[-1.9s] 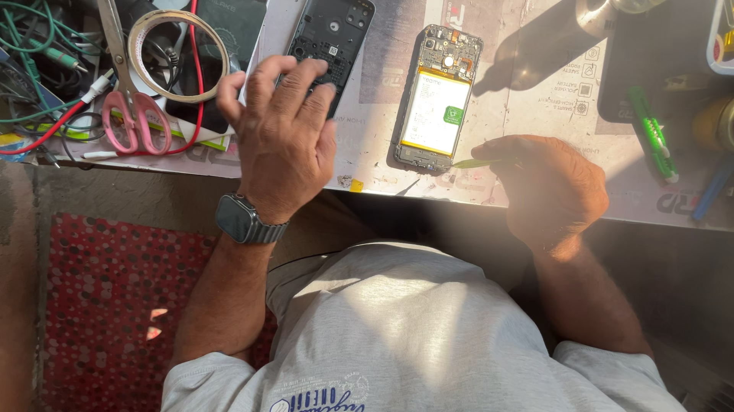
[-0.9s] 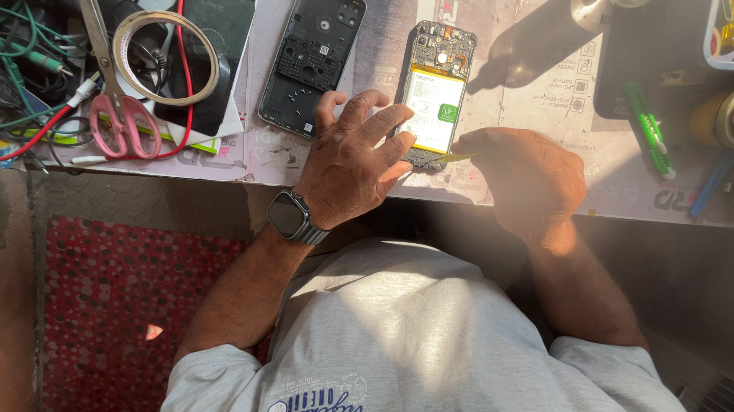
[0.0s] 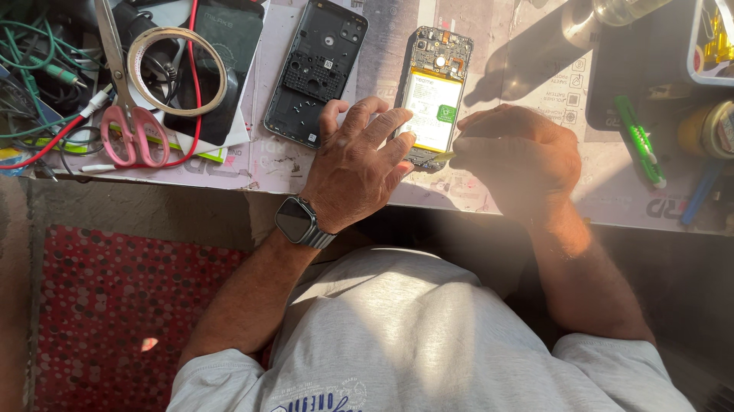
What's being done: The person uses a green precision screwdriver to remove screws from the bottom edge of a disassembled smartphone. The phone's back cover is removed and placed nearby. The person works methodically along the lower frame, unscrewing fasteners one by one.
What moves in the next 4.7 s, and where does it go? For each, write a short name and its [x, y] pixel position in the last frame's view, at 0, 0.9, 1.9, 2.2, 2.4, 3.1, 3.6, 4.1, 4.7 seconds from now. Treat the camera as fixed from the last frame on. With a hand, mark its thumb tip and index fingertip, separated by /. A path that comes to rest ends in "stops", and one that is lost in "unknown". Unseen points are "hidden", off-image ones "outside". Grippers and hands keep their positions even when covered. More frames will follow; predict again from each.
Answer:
green precision screwdriver: [446, 157] [453, 153] [452, 157] [453, 152] [453, 153] [457, 150] [453, 158] [455, 155] [460, 146]
left hand: [409, 172]/[411, 142] [406, 173]/[410, 143] [405, 172]/[410, 141] [405, 173]/[410, 141] [405, 173]/[410, 141] [403, 169]/[408, 142] [404, 172]/[410, 141] [404, 169]/[411, 138] [426, 168]/[418, 157]
right hand: [460, 157]/[464, 144] [463, 145]/[465, 129] [460, 154]/[465, 139] [457, 153]/[463, 139] [458, 153]/[462, 136] [462, 144]/[469, 139] [457, 155]/[466, 140] [457, 156]/[468, 137] [471, 140]/[461, 132]

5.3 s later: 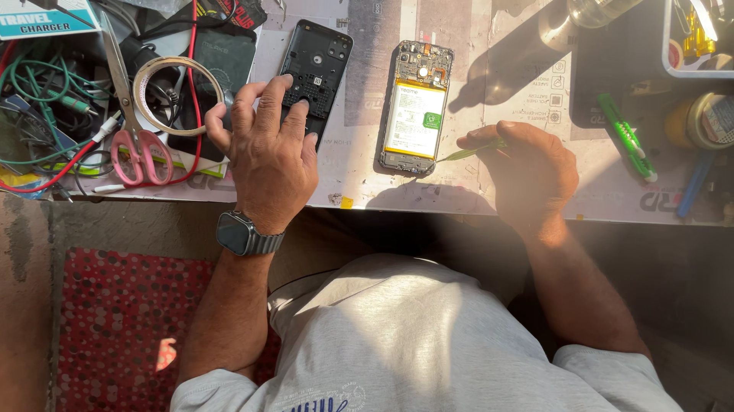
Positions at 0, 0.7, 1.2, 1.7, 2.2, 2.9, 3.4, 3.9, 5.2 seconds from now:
green precision screwdriver: [471, 151] [465, 157] [454, 157] [453, 164] [459, 169] [459, 166] [458, 162] [458, 163] [461, 152]
left hand: [313, 134]/[308, 110] [402, 182]/[406, 147] [409, 181]/[407, 149] [411, 182]/[411, 152] [412, 185]/[412, 154] [413, 185]/[411, 151] [413, 183]/[411, 150] [413, 184]/[412, 150] [409, 178]/[407, 147]
right hand: [481, 155]/[499, 124] [469, 161]/[465, 139] [453, 153]/[464, 144] [455, 163]/[461, 146] [459, 175]/[461, 156] [460, 170]/[462, 148] [460, 163]/[466, 141] [462, 162]/[462, 141] [460, 154]/[465, 133]

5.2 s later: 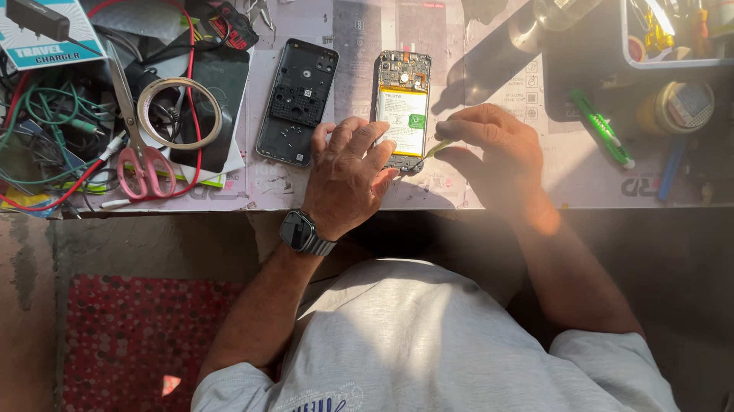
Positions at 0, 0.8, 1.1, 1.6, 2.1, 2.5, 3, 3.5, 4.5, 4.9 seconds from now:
green precision screwdriver: [442, 147] [439, 138] [420, 143] [438, 141] [426, 155] [415, 162] [411, 159] [412, 158] [415, 156] [418, 158]
left hand: [395, 176]/[391, 146] [397, 178]/[391, 140] [398, 171]/[386, 157] [311, 131]/[306, 122] [393, 180]/[391, 144] [392, 177]/[389, 146] [391, 174]/[387, 146] [385, 174]/[387, 142] [386, 175]/[388, 144] [375, 177]/[378, 111]
right hand: [441, 148]/[443, 127] [452, 136]/[455, 108] [432, 136]/[430, 123] [449, 133]/[461, 113] [440, 145]/[451, 127] [425, 166]/[426, 147] [420, 159]/[419, 142] [422, 155]/[418, 143] [426, 151]/[421, 134] [428, 157]/[426, 141]

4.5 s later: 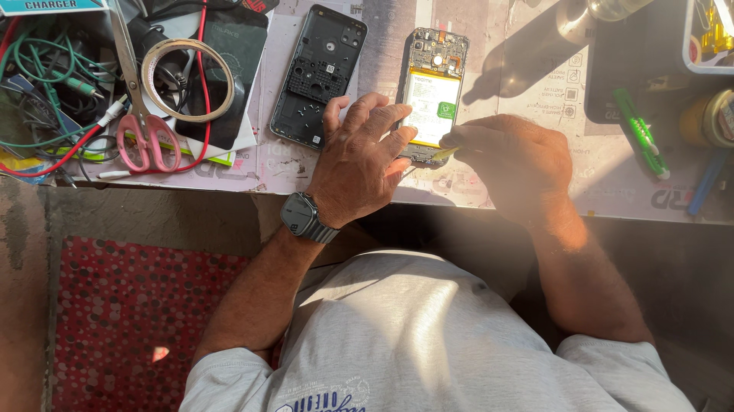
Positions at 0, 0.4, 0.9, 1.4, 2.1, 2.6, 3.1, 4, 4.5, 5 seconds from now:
green precision screwdriver: [446, 153] [449, 156] [449, 155] [451, 158] [451, 154] [454, 151] [447, 143] [521, 127] [516, 94] [505, 97]
left hand: [407, 168]/[414, 134] [395, 169]/[408, 98] [392, 169]/[406, 97] [395, 175]/[408, 101] [393, 175]/[406, 104] [392, 171]/[409, 102] [418, 172]/[406, 157] [349, 133]/[346, 128] [425, 183]/[429, 136] [416, 182]/[413, 109]
right hand: [458, 148]/[456, 130] [460, 155]/[461, 138] [454, 156]/[461, 134] [453, 164]/[454, 143] [457, 159]/[458, 139] [455, 149]/[464, 131] [456, 141]/[465, 120] [529, 113]/[566, 92] [502, 92]/[518, 67] [506, 108]/[511, 94]

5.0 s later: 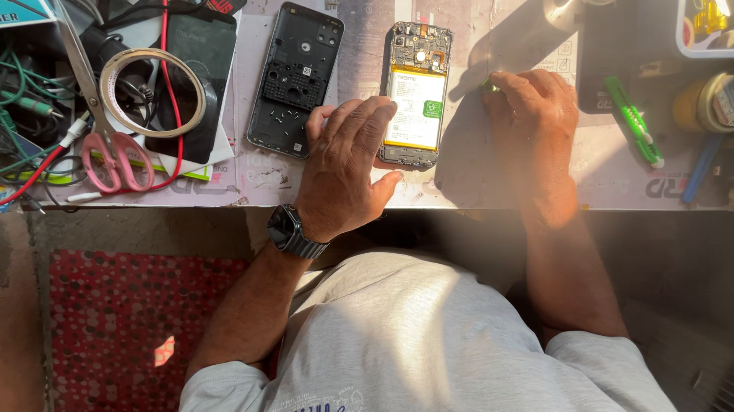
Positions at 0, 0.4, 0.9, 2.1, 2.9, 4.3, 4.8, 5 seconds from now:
green precision screwdriver: [490, 85] [492, 86] [515, 115] [443, 157] [443, 154] stops
left hand: [401, 179]/[391, 105] [402, 175]/[387, 99] [401, 178]/[404, 136] [402, 176]/[401, 136] [399, 173]/[401, 137] [393, 168]/[394, 108] stops
right hand: [491, 96]/[495, 81] [499, 104]/[503, 93] [504, 125]/[541, 83] [462, 152]/[468, 136] [466, 152]/[463, 139] [466, 146]/[464, 135] [463, 149]/[462, 136] [464, 151]/[469, 137]

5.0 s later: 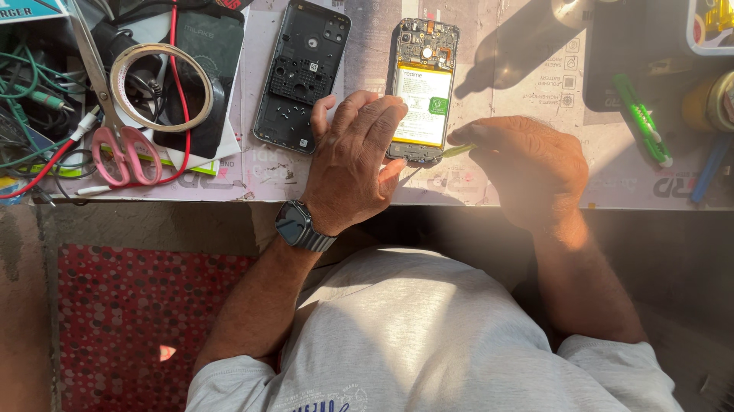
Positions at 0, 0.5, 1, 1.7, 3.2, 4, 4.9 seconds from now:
green precision screwdriver: [458, 150] [453, 153] [456, 156] [456, 155] [469, 141] [486, 133] [532, 123]
left hand: [400, 166]/[403, 109] [401, 165]/[403, 108] [401, 166]/[402, 109] [402, 166]/[401, 108] [405, 173]/[407, 126] [426, 156]/[422, 152] [418, 158]/[424, 153]
right hand: [475, 149]/[481, 135] [466, 153]/[467, 138] [463, 160]/[471, 139] [464, 163]/[474, 141] [490, 136]/[501, 111] [519, 118]/[546, 81] [583, 106]/[605, 89]

